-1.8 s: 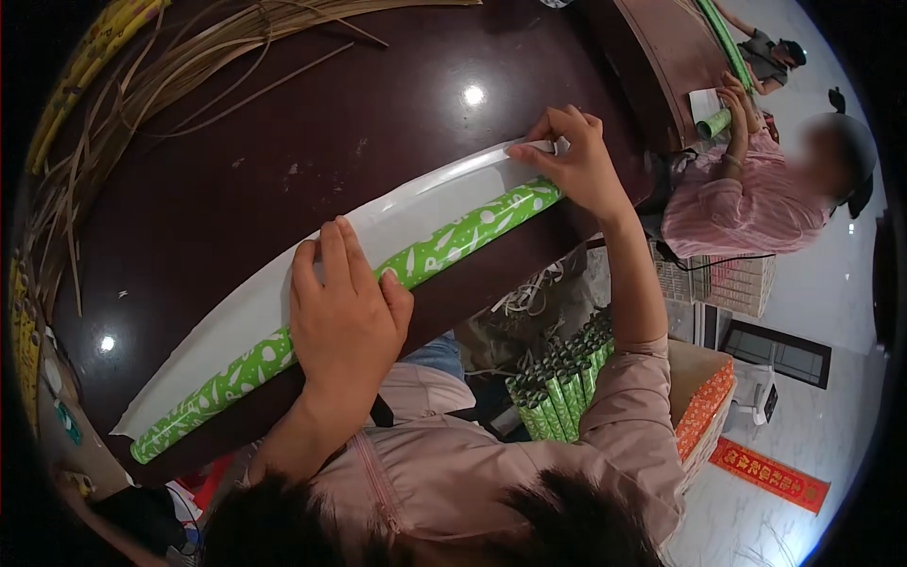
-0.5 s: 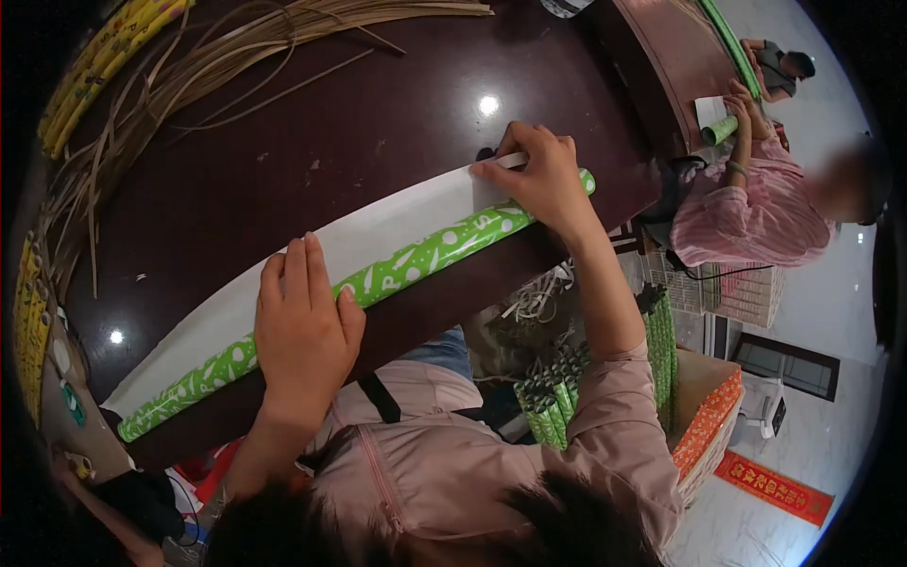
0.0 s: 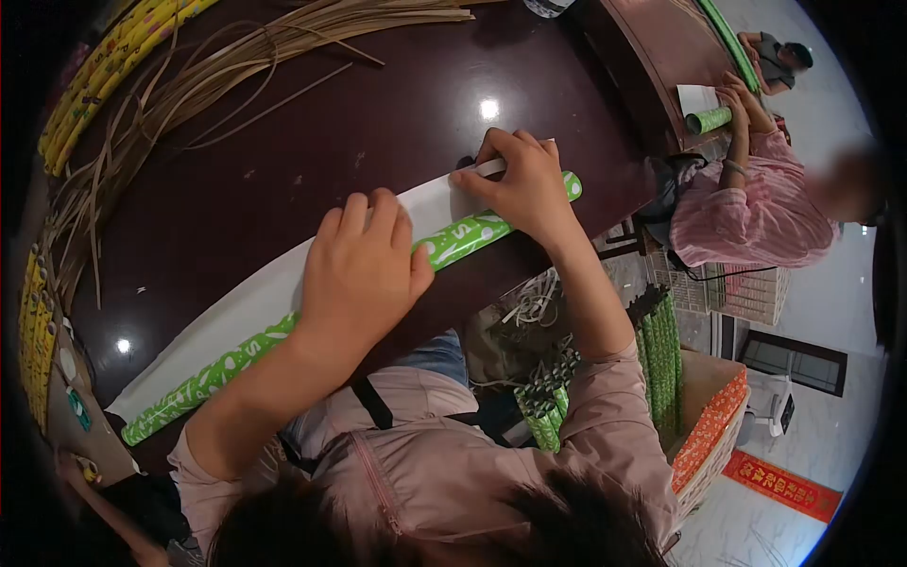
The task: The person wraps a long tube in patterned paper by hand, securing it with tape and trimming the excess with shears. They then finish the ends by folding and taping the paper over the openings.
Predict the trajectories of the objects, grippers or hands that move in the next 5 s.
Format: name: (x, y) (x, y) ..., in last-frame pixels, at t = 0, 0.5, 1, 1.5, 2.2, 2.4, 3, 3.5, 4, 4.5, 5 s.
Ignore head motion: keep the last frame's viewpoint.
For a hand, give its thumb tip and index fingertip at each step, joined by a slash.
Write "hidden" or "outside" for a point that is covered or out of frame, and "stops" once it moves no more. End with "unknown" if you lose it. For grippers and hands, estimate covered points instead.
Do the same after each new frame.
tube in green patterned paper: (361, 288) (368, 282) (390, 274) (389, 278) (389, 275) (383, 273) (344, 299) (317, 295) (291, 300) (324, 286) (330, 285)
small white tape roll: hidden (518, 171) (600, 153) (593, 148) (584, 152) (583, 153) (554, 139) (531, 148) stops
left hand: (409, 249)/(398, 206) (450, 238)/(432, 200) (447, 241)/(432, 188) (445, 243)/(432, 191) (448, 245)/(431, 198) (454, 248)/(436, 204) (423, 278)/(433, 242) (402, 292)/(394, 249) (444, 229)/(413, 199) (507, 150)/(499, 149) (504, 155)/(497, 147)
right hand: (459, 179)/(487, 166) (479, 177)/(500, 163) (560, 157)/(579, 149) (554, 149)/(572, 143) (548, 149)/(570, 145) (548, 152)/(569, 145) (563, 153)/(565, 144) (463, 271)/(478, 226) (453, 266)/(458, 224) (478, 248)/(494, 199) (530, 154)/(526, 141)

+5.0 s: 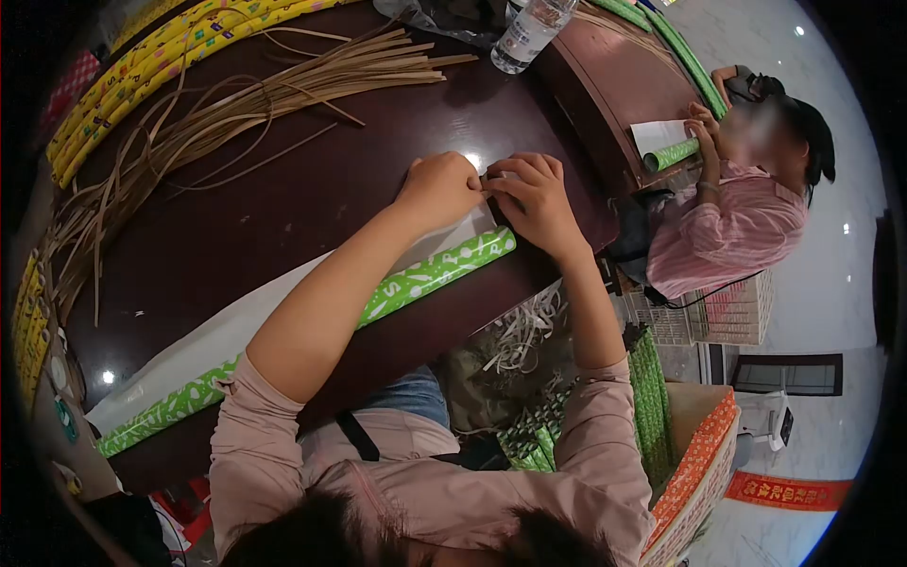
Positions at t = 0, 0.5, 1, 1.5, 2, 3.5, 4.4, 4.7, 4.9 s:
tube in green patterned paper: (323, 323) (322, 325) (324, 325) (325, 326) (325, 326) (212, 357) (215, 358) (226, 361) (229, 357)
small white tape roll: (503, 194) (507, 196) (515, 204) (515, 202) (515, 204) (501, 167) stops
left hand: (477, 199)/(471, 194) (478, 194)/(471, 194) (479, 194)/(473, 195) (479, 196)/(477, 197) (484, 195)/(476, 194) (460, 115)/(450, 134) (232, 396)/(208, 368) (242, 403)/(213, 372) (246, 386)/(218, 363)
right hand: (499, 197)/(494, 186) (495, 201)/(497, 190) (495, 206)/(500, 194) (497, 204)/(501, 194) (498, 204)/(501, 193) (470, 182)/(473, 150) (157, 389)/(139, 365) (81, 475)/(75, 471) (74, 437)/(68, 428)

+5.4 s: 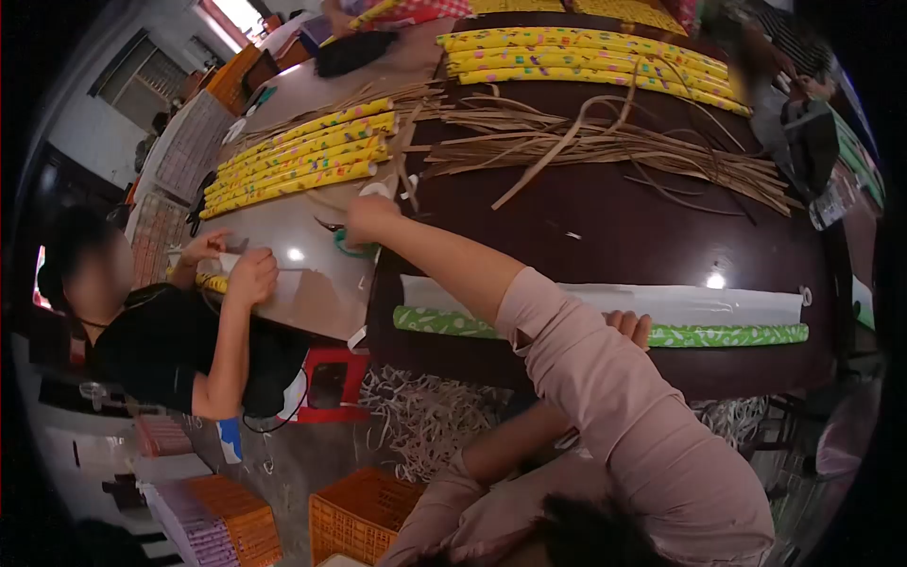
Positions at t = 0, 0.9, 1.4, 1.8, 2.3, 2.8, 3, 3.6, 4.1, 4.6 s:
tube in green patterned paper: (616, 335) (618, 333) (634, 330) stops
teal-handled shears: (344, 235) (823, 312) (771, 319) (790, 316) (790, 332) (786, 333) (785, 333) (784, 332) stops
left hand: (641, 350)/(641, 317) (577, 342)/(596, 315) (645, 327)/(654, 286) (740, 291)/(738, 282) (744, 282)/(749, 271) stops
right hand: (349, 244)/(357, 233) (802, 336)/(803, 309) (756, 346)/(775, 319) (770, 337)/(783, 319) (798, 346)/(775, 359) (792, 335)/(779, 371) (791, 337)/(780, 372) (786, 341)/(779, 368) (781, 339)/(774, 366) (776, 342)/(764, 365)

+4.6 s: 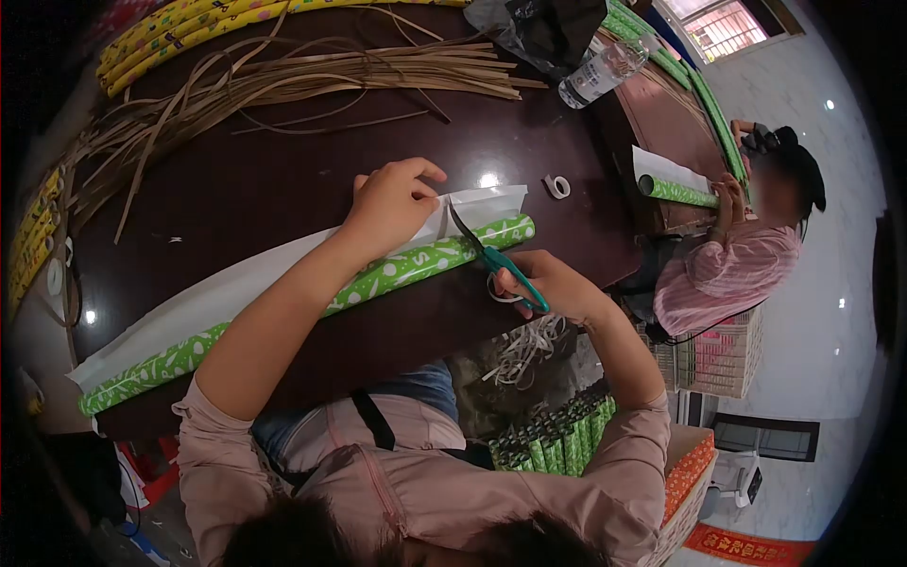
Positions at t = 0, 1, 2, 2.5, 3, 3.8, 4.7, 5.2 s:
tube in green patterned paper: (320, 302) (322, 301) (320, 304) (320, 304) (320, 302) (317, 302) (319, 299) (297, 295)
teal-handled shears: (493, 258) (502, 245) (543, 153) (572, 155) (559, 240) (537, 230) (550, 223) (574, 167)
left hand: (432, 201)/(437, 180) (429, 203)/(437, 180) (434, 203)/(453, 177) (446, 207)/(450, 193) (442, 204)/(449, 194) (442, 204)/(449, 194) (439, 202)/(447, 191) (423, 171)/(439, 157)
right hand: (492, 272)/(498, 295) (507, 253)/(502, 281) (510, 182)/(521, 169) (536, 170)/(546, 168) (578, 245)/(564, 279) (547, 233)/(555, 268) (578, 215)/(538, 257) (549, 186)/(542, 185)

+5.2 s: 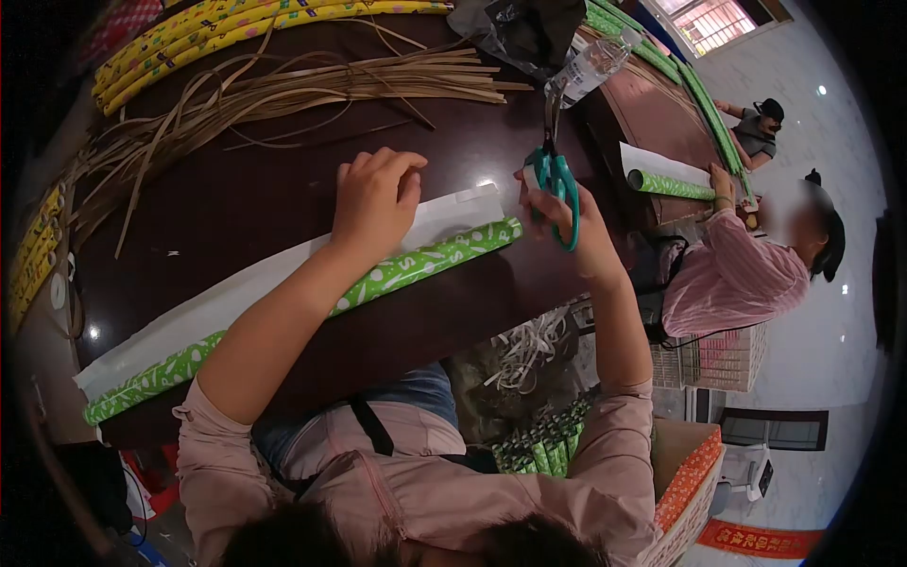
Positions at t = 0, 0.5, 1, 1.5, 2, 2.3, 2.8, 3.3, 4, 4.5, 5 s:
tube in green patterned paper: (317, 306) (317, 306) (307, 309) (317, 305) (307, 321) (323, 333) (335, 310) (337, 298) (349, 314) (330, 340) (326, 349)
teal-handled shears: (550, 167) (491, 220) (310, 205) (43, 312) (35, 332) (35, 332) (35, 332) (35, 332) (35, 332) (35, 332) hidden
long brown paper strip: (177, 112) (177, 112) (177, 112) (177, 112) (159, 152) (148, 170) (233, 45) (663, 48) (398, 388) (201, 375) (199, 329)
left hand: (406, 179)/(422, 165) (434, 237)/(430, 225) (197, 392)/(174, 358) (188, 397)/(177, 368) (188, 396)/(177, 362) (219, 399)/(216, 366) (243, 377)/(238, 340) (241, 373)/(239, 339) (278, 378)/(276, 342) (281, 395)/(273, 357) (246, 396)/(216, 366)
right hand: (530, 188)/(525, 187) (480, 215)/(468, 193) (326, 216)/(339, 173) (50, 308)/(44, 284) (144, 186)/(137, 182) (138, 194)/(138, 193) outside unknown

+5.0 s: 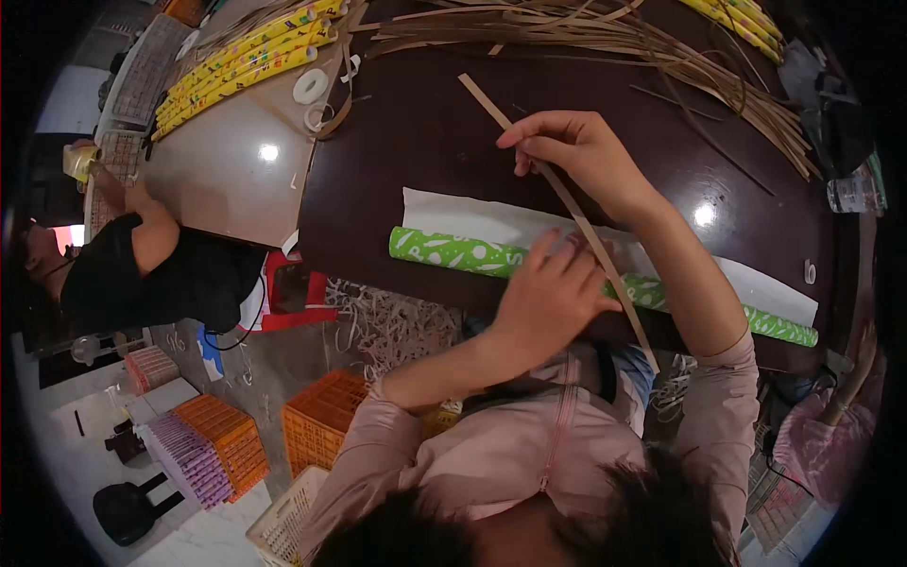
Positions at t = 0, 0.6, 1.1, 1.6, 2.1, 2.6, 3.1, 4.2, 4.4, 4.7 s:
tube in green patterned paper: (624, 288) (609, 284) (610, 285) (628, 288) (641, 290) (620, 288) (597, 284) (636, 294) (632, 293) (626, 291)
long brown paper strip: (574, 213) (582, 214) (594, 204) (605, 201) (601, 200) (655, 198) (744, 50) hidden hidden hidden
left hand: (606, 300)/(599, 259) (494, 214)/(496, 204) (488, 217)/(487, 204) (507, 184)/(508, 176) (590, 235)/(593, 224) (547, 297)/(577, 258) (543, 289)/(574, 252) (551, 289)/(584, 259) (552, 289)/(588, 259) (562, 292)/(595, 262)
right hand: (521, 145)/(500, 148) (552, 110)/(533, 108) (568, 98)/(550, 88) (595, 82)/(580, 67) (610, 77)/(596, 61) (638, 66)/(623, 51) unknown

